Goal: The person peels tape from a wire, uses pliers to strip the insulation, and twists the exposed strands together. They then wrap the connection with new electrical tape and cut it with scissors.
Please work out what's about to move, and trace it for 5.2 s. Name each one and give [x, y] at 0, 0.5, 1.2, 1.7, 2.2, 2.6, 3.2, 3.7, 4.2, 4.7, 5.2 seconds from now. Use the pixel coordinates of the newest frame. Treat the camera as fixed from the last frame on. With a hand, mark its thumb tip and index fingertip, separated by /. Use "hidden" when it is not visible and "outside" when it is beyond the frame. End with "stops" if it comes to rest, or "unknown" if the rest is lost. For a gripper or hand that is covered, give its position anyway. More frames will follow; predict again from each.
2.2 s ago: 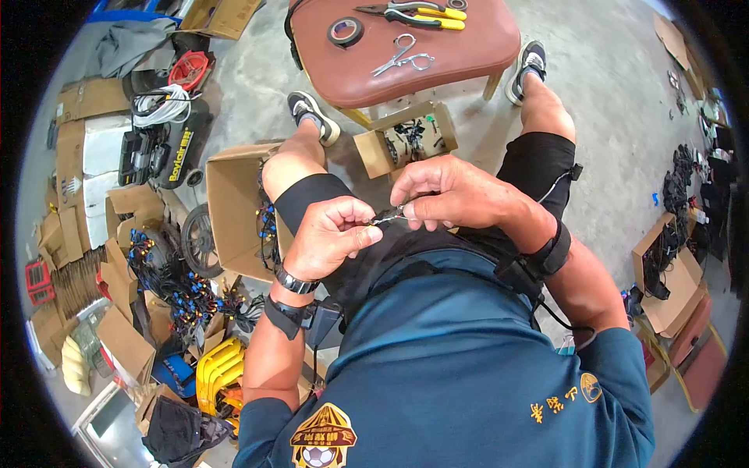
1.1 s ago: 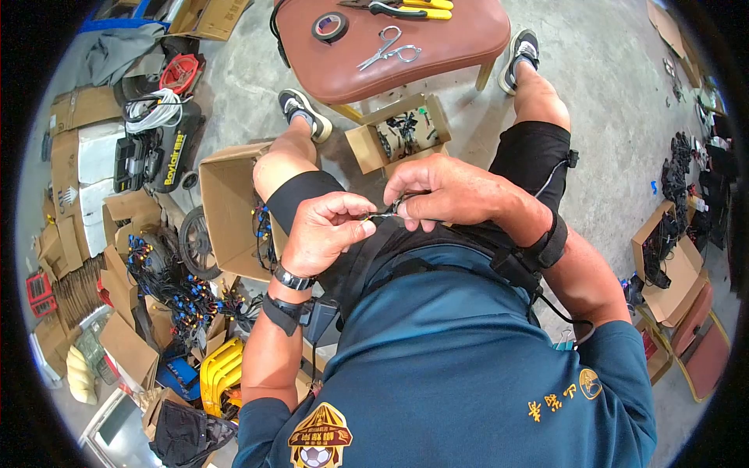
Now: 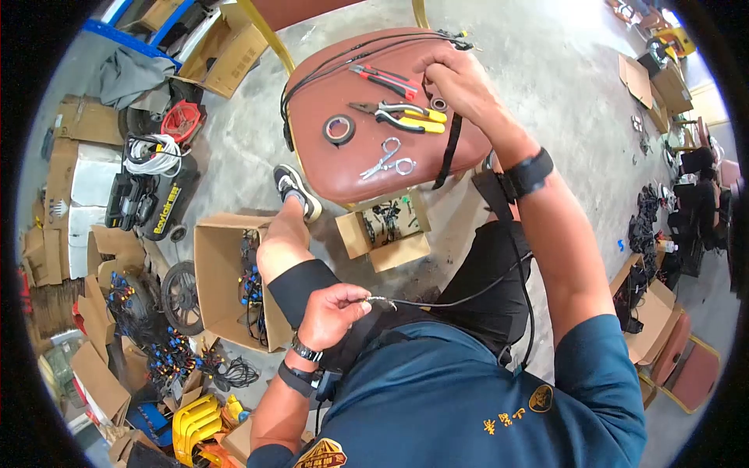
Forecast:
black cable with stripped wires and yellow connector: [451, 304] [443, 299] [440, 298] [477, 292] [461, 301] [461, 303] [461, 304] [454, 301] [429, 307] [416, 307] [385, 303]
needle-nose pliers with black and gray handles: [392, 113] [392, 113] [381, 108] [429, 310] [418, 317] [409, 313] [410, 312] [419, 319] [397, 276] [384, 281] [376, 291]
left hand: [367, 308]/[367, 297] [364, 300]/[364, 290] [365, 292]/[363, 284] [366, 278]/[364, 270] [369, 290]/[368, 279] [369, 295]/[368, 286] [368, 299]/[368, 290] [358, 296]/[355, 286] [353, 304]/[348, 293] stops
right hand: [433, 73]/[420, 70] [358, 68]/[358, 57] [391, 114]/[388, 96] [442, 331]/[423, 320] [429, 337]/[417, 328] [421, 336]/[414, 330] [419, 333]/[411, 320] [438, 339]/[424, 323] [433, 282]/[414, 265] [419, 293]/[396, 279] [409, 300]/[391, 281]

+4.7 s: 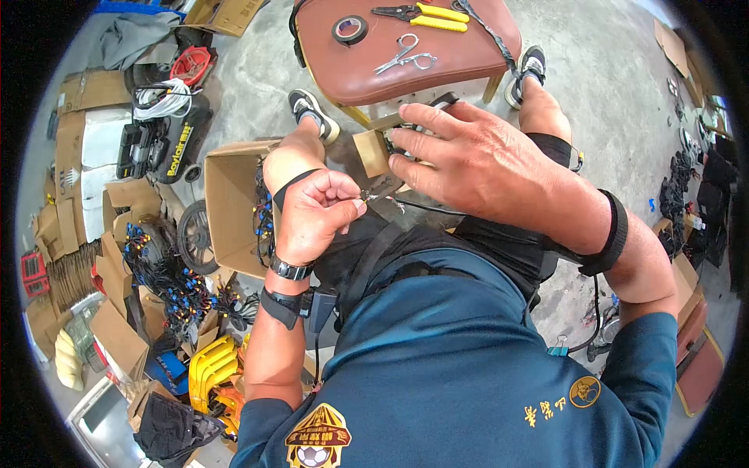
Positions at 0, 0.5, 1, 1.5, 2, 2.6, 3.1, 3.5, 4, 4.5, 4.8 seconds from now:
black cable with stripped wires and yellow connector: [437, 209] [398, 202] [384, 200] [381, 199] [449, 218] [430, 213] [420, 215] [441, 226] [435, 226] [431, 230] [433, 242]
needle-nose pliers with black and gray handles: [397, 170] [386, 183] [413, 114] [379, 192] [423, 190] [478, 188] [431, 187] [424, 188] [388, 200] [382, 207] [390, 214]
left hand: [360, 203]/[357, 192] [363, 204]/[357, 194] [367, 205]/[361, 194] [366, 203]/[360, 194] [361, 209]/[360, 197] [368, 214]/[368, 202] [365, 219]/[362, 205] [350, 235]/[345, 222] [342, 236]/[343, 228] stops
right hand: [439, 181]/[410, 161] [426, 190]/[403, 164] [409, 188]/[410, 175] [407, 188]/[396, 169] [434, 168]/[435, 159] [491, 214]/[470, 197] [450, 225]/[438, 225] [467, 192]/[435, 169] [432, 185]/[400, 167] [422, 190]/[397, 174] [426, 196]/[403, 181]

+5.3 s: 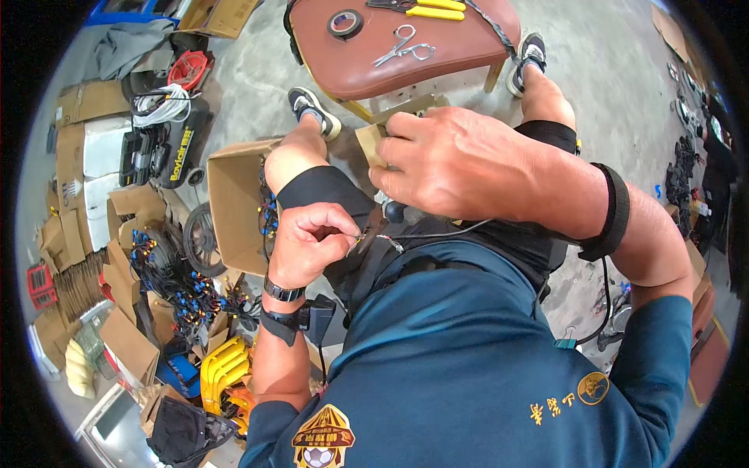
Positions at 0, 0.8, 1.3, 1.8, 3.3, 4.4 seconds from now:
black cable with stripped wires and yellow connector: [445, 234] [442, 216] [466, 190] [469, 191] [395, 234] [434, 208]
needle-nose pliers with black and gray handles: [386, 211] [417, 160] [429, 214] [423, 210] [438, 227] [478, 214]
left hand: [348, 239]/[353, 235] [343, 219]/[352, 211] [351, 160]/[361, 152] [364, 172]/[369, 163] [373, 231]/[394, 203] [363, 212]/[373, 205]
right hand: [417, 187]/[404, 171] [459, 145]/[433, 133] [448, 238]/[440, 232] [437, 234]/[431, 229] [456, 236]/[456, 239] [498, 228]/[480, 226]

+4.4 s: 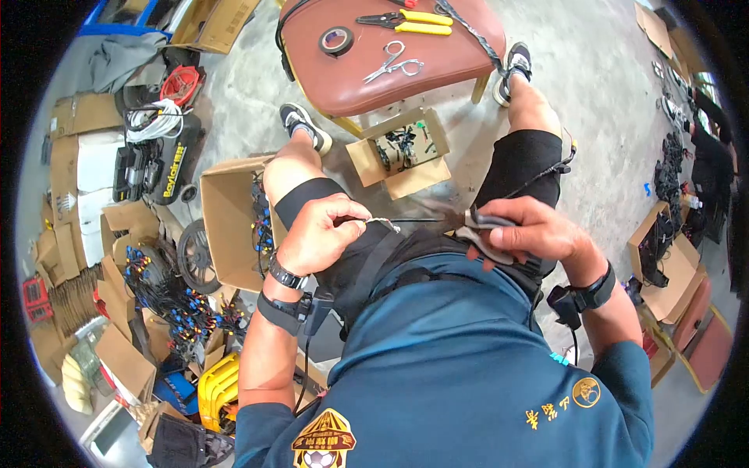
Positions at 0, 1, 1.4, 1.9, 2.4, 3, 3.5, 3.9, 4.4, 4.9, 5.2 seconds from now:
black cable with stripped wires and yellow connector: [427, 220] [471, 198] [468, 201] [468, 198] [460, 204] [440, 228] [449, 235] [449, 236] [447, 220] [463, 211] [476, 211]
needle-nose pliers with black and gray handles: [470, 223] [432, 223] [427, 220] [429, 226] [463, 228] [438, 211] [433, 219] [439, 217] [465, 192] [440, 239] [442, 242]
left hand: [358, 226]/[368, 219] [372, 193]/[373, 190] [373, 199]/[373, 195] [368, 199]/[368, 194] [372, 211]/[370, 197] [371, 229]/[369, 222] [377, 244]/[379, 234] [379, 246]/[382, 236] [370, 224]/[371, 217] [375, 197]/[375, 191] [392, 202]/[393, 194]
right hand: [490, 236]/[472, 235] [447, 246]/[437, 231] [442, 245]/[433, 225] [445, 248]/[436, 228] [485, 251]/[474, 235] [475, 222]/[449, 196] [475, 210]/[442, 198] [474, 202]/[462, 189] [488, 209]/[484, 190] [459, 268]/[462, 264] [460, 269]/[460, 270]

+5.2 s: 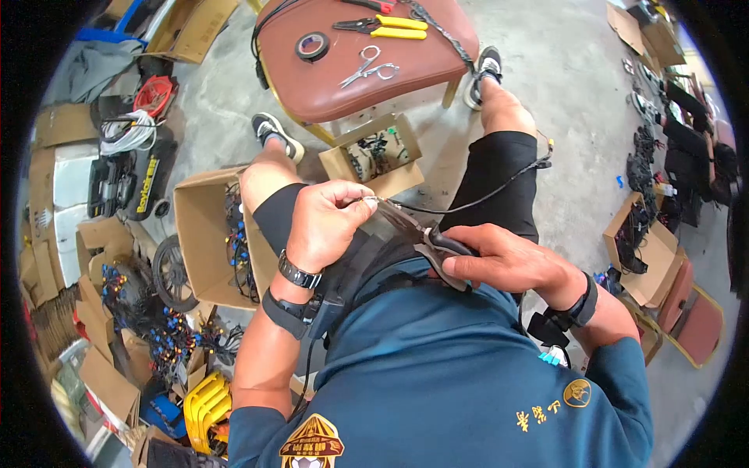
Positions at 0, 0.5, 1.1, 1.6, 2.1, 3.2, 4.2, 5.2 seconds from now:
black cable with stripped wires and yellow connector: [456, 209] [455, 214] [453, 211] [450, 205] [449, 203] [438, 198] [437, 217] [470, 196]
crinkled strip of black electrical tape: [445, 33] [445, 33] [445, 33] [445, 33] [445, 33] [445, 33] [445, 33] [421, 9]
needle-nose pliers with black and gray handles: [426, 241] [423, 245] [422, 246] [416, 243] [424, 244] [369, 50] [362, 48] [362, 48]
left hand: [372, 204]/[373, 196] [374, 208]/[375, 201] [372, 216]/[374, 207] [371, 211]/[370, 204] [362, 208]/[361, 200] [359, 208]/[360, 204] [351, 196]/[356, 184] [366, 201]/[367, 180]
right hand: [446, 266]/[445, 267] [436, 266]/[429, 268] [435, 263]/[429, 271] [429, 261]/[422, 264] [442, 270]/[431, 267] [393, 63]/[382, 37] [451, 223]/[446, 203] [491, 114]/[491, 97]

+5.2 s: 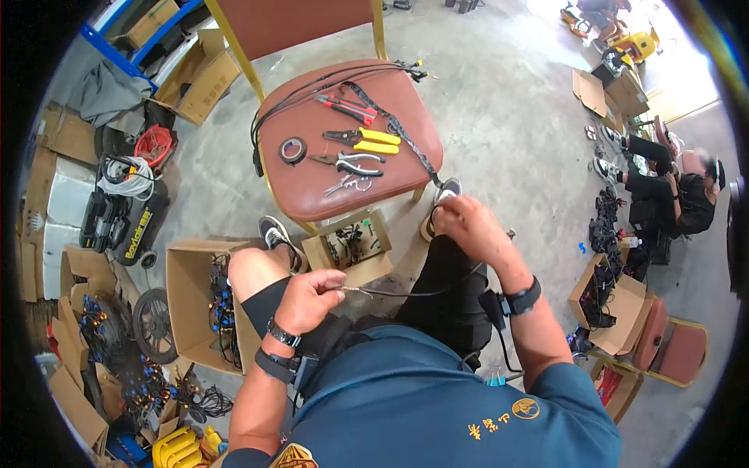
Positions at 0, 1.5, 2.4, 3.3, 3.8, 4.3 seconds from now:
black cable with stripped wires and yellow connector: [424, 294] [422, 302] [406, 298] [360, 334] stops
crinkled strip of black electrical tape: [396, 125] [396, 125] [383, 113] [375, 232] [335, 263] [311, 258]
left hand: [343, 296]/[344, 279] [344, 317]/[339, 291] [337, 307]/[330, 290] [352, 214]/[367, 220] [289, 214]/[303, 205] [325, 245]/[346, 244]
right hand: [444, 226]/[445, 210] [441, 181]/[437, 178] [423, 150]/[424, 148] [394, 251]/[383, 226] [398, 304]/[385, 290] [408, 256]/[390, 235]

